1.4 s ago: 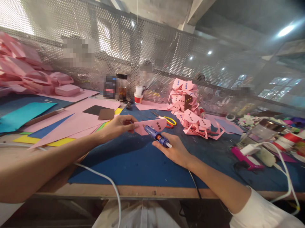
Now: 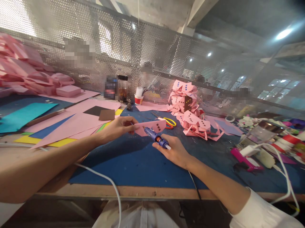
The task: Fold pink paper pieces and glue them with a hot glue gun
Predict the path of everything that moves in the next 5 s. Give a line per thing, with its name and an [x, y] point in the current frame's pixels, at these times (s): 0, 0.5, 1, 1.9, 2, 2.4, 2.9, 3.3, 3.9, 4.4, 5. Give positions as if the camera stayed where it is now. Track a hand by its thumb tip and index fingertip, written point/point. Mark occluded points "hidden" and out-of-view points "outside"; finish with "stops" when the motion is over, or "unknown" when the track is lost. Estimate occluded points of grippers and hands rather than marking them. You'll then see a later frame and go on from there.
blue hot glue gun: [158, 137] [157, 138] [157, 138] [160, 135] [162, 134] [167, 126] [162, 119] [155, 123] [153, 127] [153, 126] [154, 124]
notched pink paper piece with dark dots: [150, 127] [150, 127] [150, 127] [150, 126] [149, 126] [142, 115] [123, 105] [124, 107] [124, 108] stops
left hand: [140, 127]/[139, 129] [140, 127]/[139, 129] [140, 127]/[139, 129] [139, 126]/[138, 128] [139, 126]/[138, 128] [134, 117]/[131, 119] [115, 108]/[114, 112] [114, 109]/[114, 111] [115, 110]/[115, 113] stops
right hand: [155, 145]/[163, 147] [155, 145]/[163, 147] [155, 145]/[163, 148] [156, 142]/[161, 146] [157, 141]/[160, 145] [162, 133]/[162, 137] [157, 124]/[158, 130] [149, 129]/[153, 133] stops

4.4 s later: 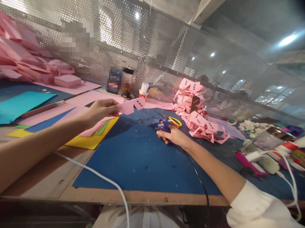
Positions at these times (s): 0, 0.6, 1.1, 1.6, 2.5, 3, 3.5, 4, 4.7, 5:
blue hot glue gun: [162, 126] [163, 124] [164, 123] [163, 124] [156, 132] stops
notched pink paper piece with dark dots: [132, 105] [133, 105] [135, 109] [142, 113] [147, 120] stops
left hand: [123, 108]/[121, 110] [124, 108]/[122, 110] [125, 110]/[124, 113] [132, 115]/[131, 117] [136, 120]/[134, 122] stops
right hand: [157, 132]/[160, 136] [158, 131]/[160, 135] [159, 130]/[162, 137] [158, 132]/[160, 136] [153, 140]/[157, 138] stops

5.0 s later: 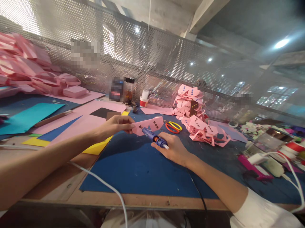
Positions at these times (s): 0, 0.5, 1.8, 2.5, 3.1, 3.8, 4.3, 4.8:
blue hot glue gun: [155, 137] [155, 137] [154, 139] [152, 144] [152, 144] [152, 144] [153, 144] [154, 141]

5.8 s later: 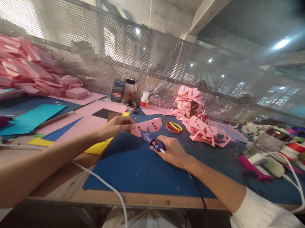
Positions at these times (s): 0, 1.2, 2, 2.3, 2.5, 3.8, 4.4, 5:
blue hot glue gun: [153, 142] [153, 142] [153, 143] [153, 143] [154, 143] [167, 126] [161, 129] [161, 128]
notched pink paper piece with dark dots: [146, 126] [146, 126] [146, 126] [146, 126] [146, 126] [124, 102] stops
left hand: [137, 126]/[136, 129] [137, 127]/[136, 129] [137, 127]/[136, 129] [137, 126]/[136, 128] [137, 126]/[136, 128] [117, 108]/[116, 109] [117, 108]/[115, 109] [119, 110]/[117, 109]
right hand: [154, 148]/[158, 146] [154, 149]/[158, 147] [154, 149]/[158, 148] [154, 149]/[159, 148] [154, 149]/[159, 148] [161, 130]/[163, 138] [156, 134]/[159, 139] [156, 134]/[159, 139]

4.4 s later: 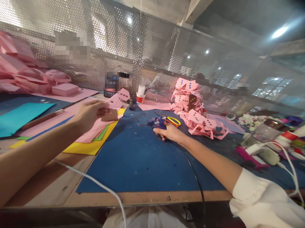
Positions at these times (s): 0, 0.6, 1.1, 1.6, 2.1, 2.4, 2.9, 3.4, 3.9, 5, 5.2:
blue hot glue gun: [159, 124] [158, 124] [160, 121] [158, 122] [158, 124] [159, 124] [159, 123] [160, 122] [169, 118] [167, 119] [166, 120]
notched pink paper piece with dark dots: [118, 99] [119, 99] [124, 104] [133, 110] [131, 110] [132, 110] [135, 111] [138, 117] [142, 132] stops
left hand: [110, 104]/[108, 105] [112, 106]/[110, 106] [117, 109]/[115, 110] [124, 114]/[123, 115] [122, 114]/[122, 114] [122, 114]/[122, 115] [125, 114]/[124, 116] [129, 119]/[129, 121] [132, 127]/[132, 129] [130, 132]/[131, 131] [132, 130]/[130, 132]
right hand: [154, 129]/[157, 134] [154, 130]/[157, 135] [156, 128]/[158, 135] [154, 131]/[155, 137] [155, 132]/[155, 139] [156, 132]/[156, 139] [157, 131]/[156, 138] [158, 130]/[157, 138] [167, 127]/[164, 135] [165, 129]/[163, 137] [164, 130]/[162, 138]

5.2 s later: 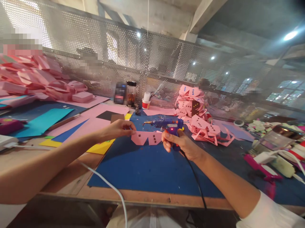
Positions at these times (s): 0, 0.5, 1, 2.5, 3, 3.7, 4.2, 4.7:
blue hot glue gun: [168, 124] [162, 130] [160, 134] [158, 136] [159, 134] [158, 136] [169, 130] [185, 131]
notched pink paper piece with dark dots: [146, 137] [146, 126] [146, 128] [147, 127] [147, 128] [148, 128] [151, 127] [167, 122]
left hand: [137, 133]/[135, 135] [136, 125]/[135, 127] [137, 126]/[135, 128] [136, 126]/[135, 127] [137, 126]/[135, 128] [137, 127]/[135, 128] [140, 126]/[139, 127] [157, 122]/[156, 122]
right hand: [166, 134]/[164, 141] [158, 140]/[159, 145] [155, 143]/[157, 146] [155, 145]/[157, 149] [155, 144]/[157, 147] [154, 145]/[156, 148] [165, 139]/[165, 144] [181, 139]/[179, 142]

